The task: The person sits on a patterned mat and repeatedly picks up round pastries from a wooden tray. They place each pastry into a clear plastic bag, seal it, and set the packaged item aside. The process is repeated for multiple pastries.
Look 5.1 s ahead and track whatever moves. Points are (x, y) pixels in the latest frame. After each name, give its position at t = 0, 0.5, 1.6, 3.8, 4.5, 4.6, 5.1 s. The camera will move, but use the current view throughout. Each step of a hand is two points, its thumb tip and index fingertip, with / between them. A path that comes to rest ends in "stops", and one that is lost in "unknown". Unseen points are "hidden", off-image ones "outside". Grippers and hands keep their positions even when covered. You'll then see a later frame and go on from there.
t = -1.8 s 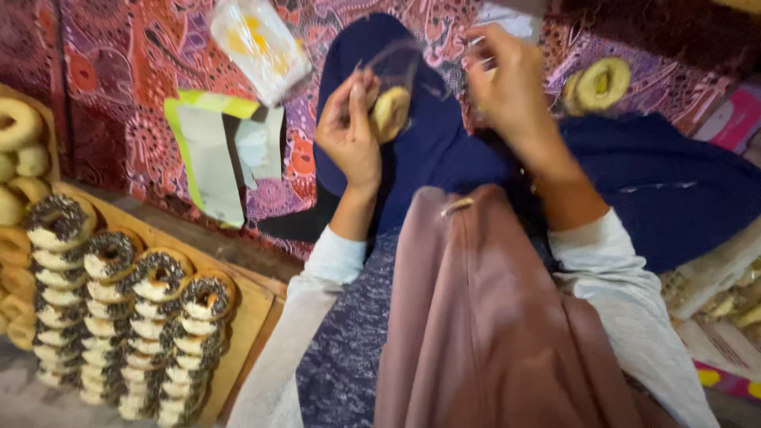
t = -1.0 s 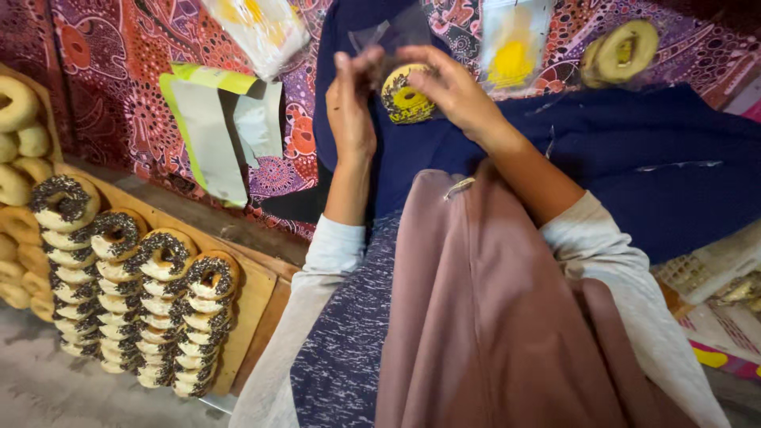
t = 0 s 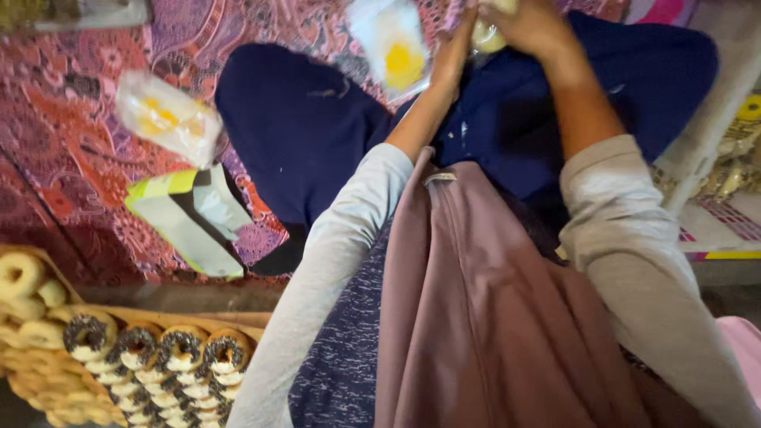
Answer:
bagged sprinkle donut: (499, 7) (570, 38) (715, 212) hidden hidden hidden hidden
stack of bagged donuts: (487, 34) outside (726, 162) hidden hidden hidden hidden
chocolate sprinkle donut: hidden hidden hidden hidden outside (277, 48) (295, 149)
clear plastic bag with yellow logo: hidden (458, 14) (391, 4) outside outside (265, 47) (289, 143)
left hand: (470, 8)/(448, 24) (574, 47)/outside (389, 3)/(378, 12) outside (338, 48)/(300, 4) (294, 70)/(284, 52) (269, 125)/(269, 111)
right hand: (484, 12)/(497, 1) (622, 25)/(579, 36) (723, 199)/(745, 188) unknown

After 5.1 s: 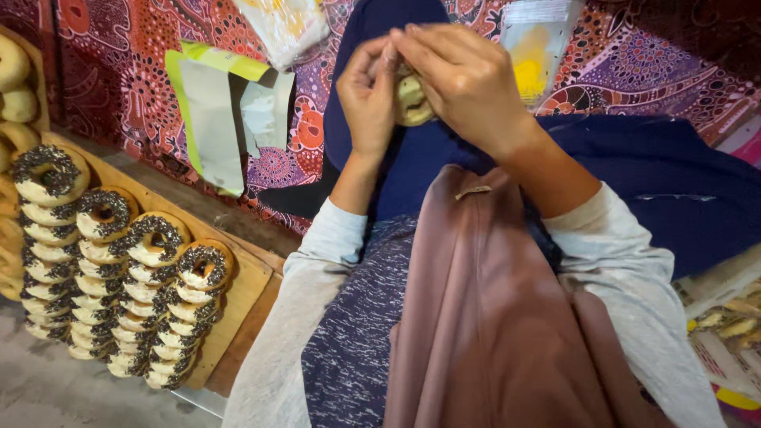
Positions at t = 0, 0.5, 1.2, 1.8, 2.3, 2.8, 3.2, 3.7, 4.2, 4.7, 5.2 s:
chocolate sprinkle donut: (410, 97) (441, 90) (459, 52) (663, 326) (662, 320) (663, 309) (684, 316) (741, 334) (741, 334) hidden hidden
clear plastic bag with yellow logo: (410, 88) (434, 71) (460, 49) (663, 326) (662, 320) (663, 309) (684, 316) (741, 334) (741, 334) hidden hidden
clear plastic bag with yellow logo: hidden hidden hidden (530, 30) (527, 18) (546, 38) (612, 45) outside outside outside outside
left hand: (394, 57)/(399, 43) (402, 73)/(391, 46) (459, 73)/(445, 88) (517, 1)/outside (511, 6)/(508, 4) (537, 9)/(546, 4) (602, 54)/(632, 49) outside outside outside outside
right hand: (417, 71)/(404, 50) (445, 85)/(440, 51) (500, 74)/(488, 70) (675, 334)/(690, 329) (710, 285)/(732, 284) (670, 295)/(673, 299) (753, 245)/outside (641, 13)/outside outside outside outside

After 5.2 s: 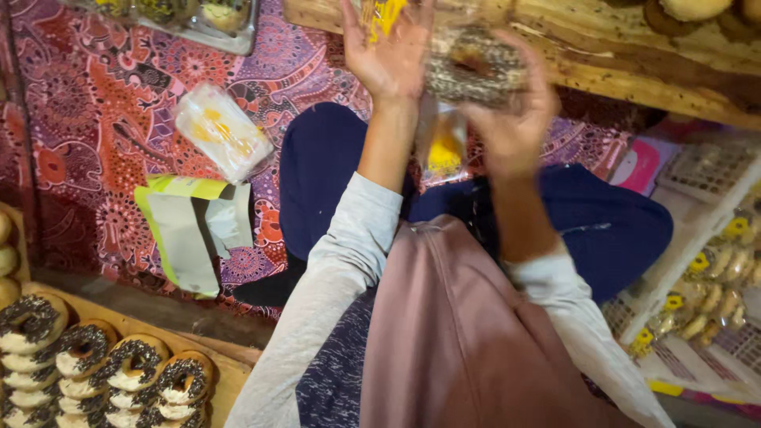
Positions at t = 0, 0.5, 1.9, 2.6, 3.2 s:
chocolate sprinkle donut: (473, 67) (434, 69) (366, 197) (365, 164) (341, 188)
clear plastic bag with yellow logo: (398, 21) (439, 71) (362, 188) (365, 161) (340, 188)
left hand: (342, 12)/outside (466, 158)/(441, 93) (324, 175)/(339, 172) (335, 167)/(339, 158) (317, 181)/(308, 182)
right hand: (468, 96)/(509, 33) (447, 100)/(467, 53) (372, 167)/(365, 165) (388, 139)/(385, 150) (358, 172)/(359, 171)

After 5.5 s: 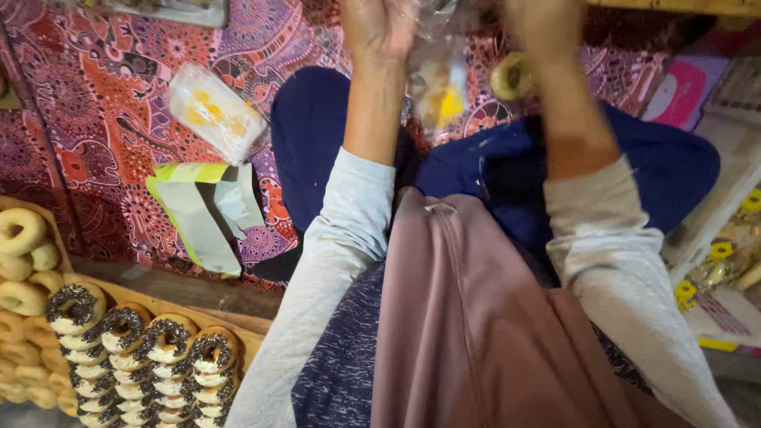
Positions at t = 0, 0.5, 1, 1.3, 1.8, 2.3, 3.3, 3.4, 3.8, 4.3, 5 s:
chocolate sprinkle donut: hidden hidden (440, 12) (363, 133) (358, 159) (360, 158) (356, 140) (368, 140) (519, 51) (541, 67) (541, 67)
clear plastic bag with yellow logo: hidden hidden (442, 20) (355, 124) (331, 132) (355, 156) (353, 135) (367, 140) (517, 52) (541, 67) (541, 67)
clear plastic bag with yellow logo: hidden hidden hidden hidden (435, 86) (435, 86) (435, 86) (435, 86) (439, 67) (442, 41) (425, 9)

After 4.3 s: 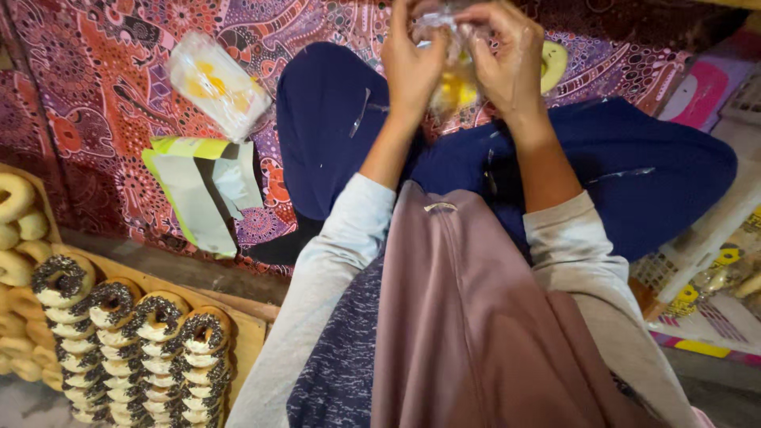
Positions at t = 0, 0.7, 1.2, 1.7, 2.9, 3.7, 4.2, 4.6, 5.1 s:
chocolate sprinkle donut: (549, 65) (549, 65) (549, 65) (549, 65) (549, 65) (549, 65) (549, 65) (533, 84) (550, 92)
clear plastic bag with yellow logo: (549, 65) (549, 65) (549, 65) (549, 65) (549, 65) (549, 65) (549, 65) (533, 84) (550, 92)
chocolate sprinkle donut: hidden hidden (461, 3) outside (305, 181) (329, 176) (357, 160) (546, 78) (591, 93)
clear plastic bag with yellow logo: (445, 45) (428, 12) outside (445, 1) (285, 176) (317, 171) (353, 161) (549, 80) (607, 95)
right hand: (467, 33)/(472, 14) outside (463, 47)/outside (457, 45)/outside (347, 120)/(337, 99) (328, 140)/(327, 147) (397, 151)/(409, 132) (550, 73)/(562, 60) (656, 69)/(586, 69)

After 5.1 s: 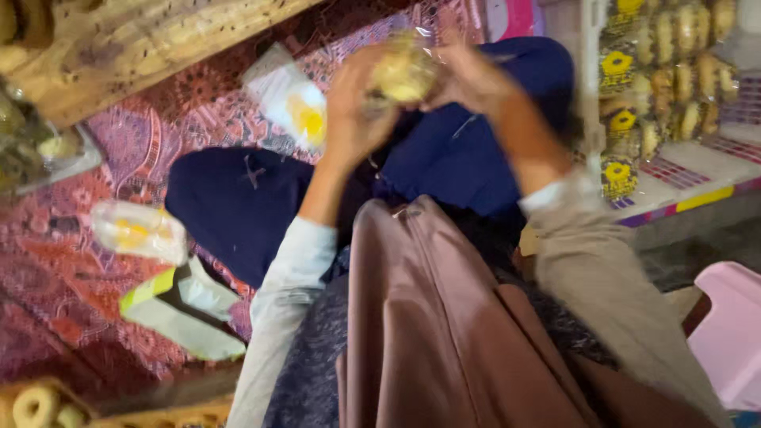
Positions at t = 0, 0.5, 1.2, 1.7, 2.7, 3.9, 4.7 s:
chocolate sprinkle donut: hidden hidden hidden hidden outside (247, 259) (235, 249)
clear plastic bag with yellow logo: (291, 97) (318, 91) (280, 113) (251, 86) (195, 40) (226, 258) (211, 251)
left hand: (404, 92)/(406, 67) (317, 100)/(300, 92) (277, 103)/(234, 92) (298, 87)/(288, 82) (166, 45)/(178, 18) (218, 239)/(224, 227) (214, 265)/(198, 256)
right hand: (450, 18)/(405, 45) outside (298, 83)/(285, 70) (299, 74)/(278, 61) outside (229, 256)/(238, 249) (258, 233)/(243, 216)

